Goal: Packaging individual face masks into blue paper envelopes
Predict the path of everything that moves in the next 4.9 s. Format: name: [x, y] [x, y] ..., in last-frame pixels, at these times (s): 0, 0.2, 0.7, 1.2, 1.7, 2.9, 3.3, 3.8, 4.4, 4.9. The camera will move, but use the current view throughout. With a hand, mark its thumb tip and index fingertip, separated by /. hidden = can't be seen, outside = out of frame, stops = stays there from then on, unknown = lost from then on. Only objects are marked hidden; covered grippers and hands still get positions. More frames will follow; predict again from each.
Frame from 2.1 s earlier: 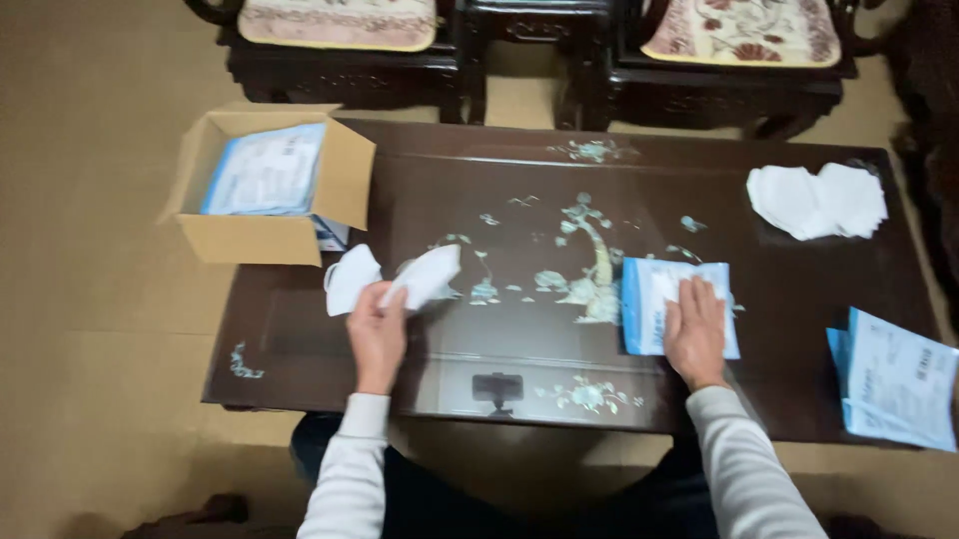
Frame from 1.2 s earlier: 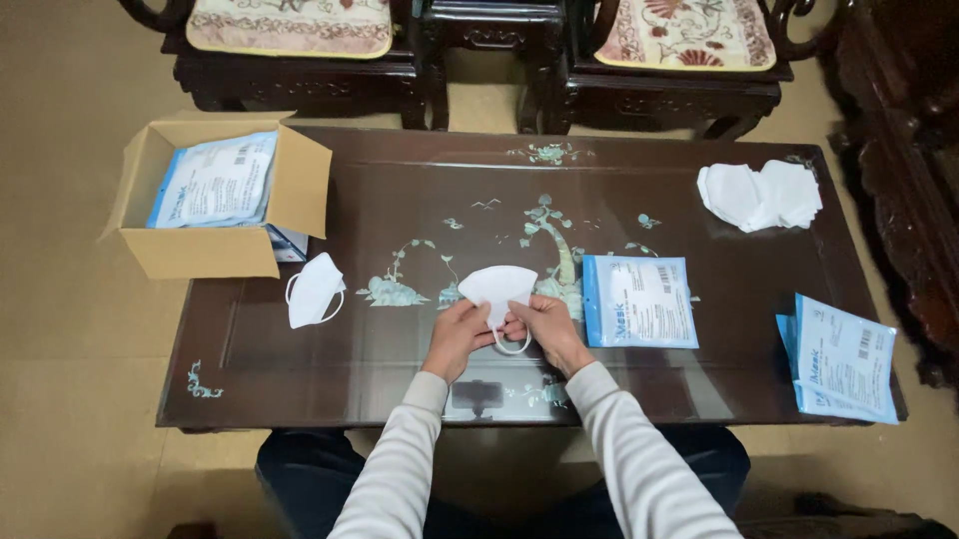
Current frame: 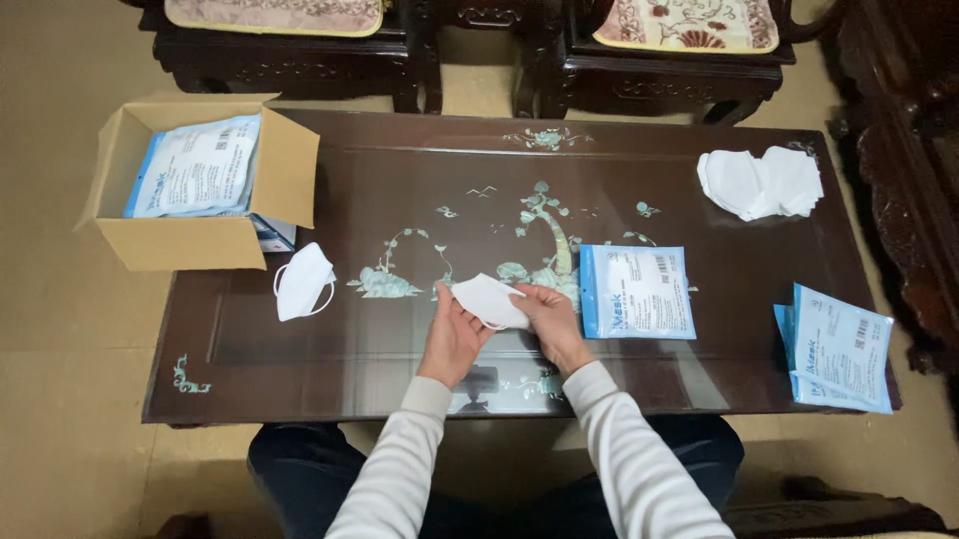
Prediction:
white folded face mask: [490, 301] [491, 298] [496, 299] [519, 309] [482, 308] hidden hidden hidden hidden hidden
blue and white mask envelope: [637, 292] [637, 292] [639, 289] [608, 289] [525, 308] [522, 306] [521, 306] [541, 306] [626, 290] [625, 287]
left hand: [445, 279]/[480, 282] [486, 291]/[484, 290] [488, 295]/[487, 291] [509, 299]/[508, 295] [483, 296]/[491, 298] [522, 296]/[515, 296] [522, 294]/[510, 294] [451, 302]/[447, 294] [357, 285]/[346, 285] [318, 293]/[305, 293]
right hand: [507, 296]/[514, 287] [519, 292]/[523, 286] [588, 295]/[618, 278] [593, 300]/[597, 298] [506, 318]/[516, 312] [522, 313]/[530, 277] [519, 312]/[531, 275] [533, 305]/[550, 272] [621, 289]/[633, 264] [618, 287]/[630, 264]

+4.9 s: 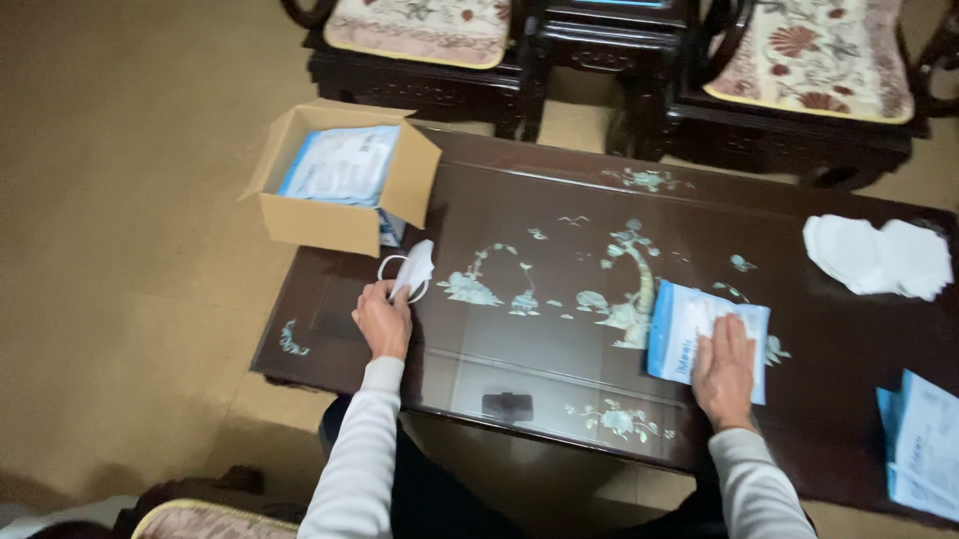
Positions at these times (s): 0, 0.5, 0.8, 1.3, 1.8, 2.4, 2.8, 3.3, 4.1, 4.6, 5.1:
white folded face mask: [414, 269] [567, 306] [571, 307] [574, 306] [574, 313] [565, 333] [565, 333] [566, 333] [560, 343] hidden hidden
blue and white mask envelope: [709, 341] [709, 341] [709, 341] [709, 341] [709, 341] [709, 341] [708, 340] [709, 340] [603, 340] stops
left hand: [412, 290]/[402, 289] [555, 317]/[552, 312] [555, 320]/[553, 313] [564, 323]/[562, 322] [564, 331]/[562, 323] [567, 318]/[562, 315] [566, 320]/[561, 318] [563, 322]/[562, 318] [558, 316]/[562, 327] [601, 327]/[594, 328] [601, 333]/[592, 331]
right hand: [703, 338]/[718, 318] [701, 341]/[721, 319] [695, 338]/[725, 314] [580, 325]/[579, 329] [589, 332]/[587, 331] [605, 323]/[614, 315] [669, 330]/[700, 316] [672, 336]/[683, 338] [585, 346]/[598, 338] [606, 343]/[630, 308] [605, 344]/[618, 310]

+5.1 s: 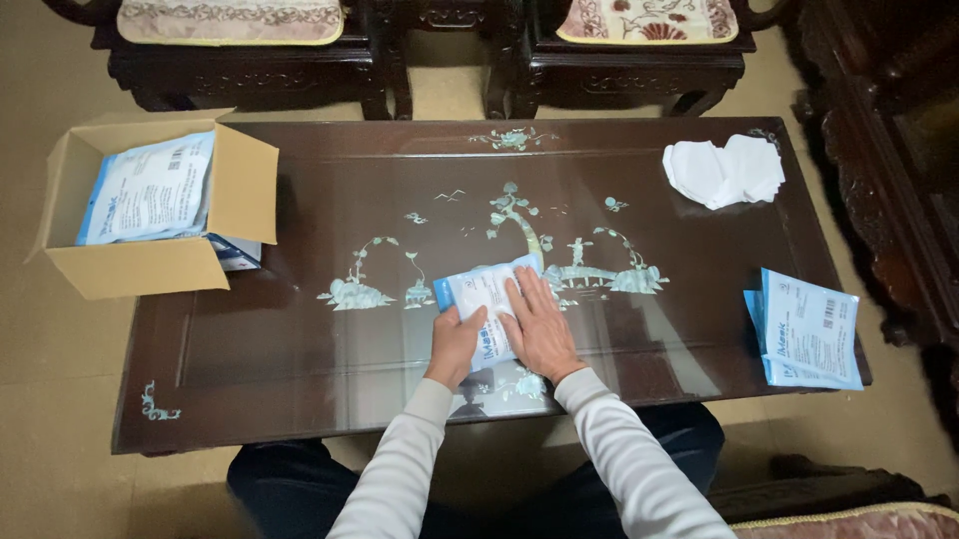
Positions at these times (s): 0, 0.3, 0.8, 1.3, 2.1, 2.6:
blue and white mask envelope: [493, 311] [493, 312] [492, 309] [391, 255] [135, 194] [85, 169]
left hand: [494, 306]/[487, 305] [497, 302]/[489, 304] [473, 311]/[436, 292] [340, 276]/[328, 272] [177, 206]/[166, 178] [222, 219]/[205, 187]

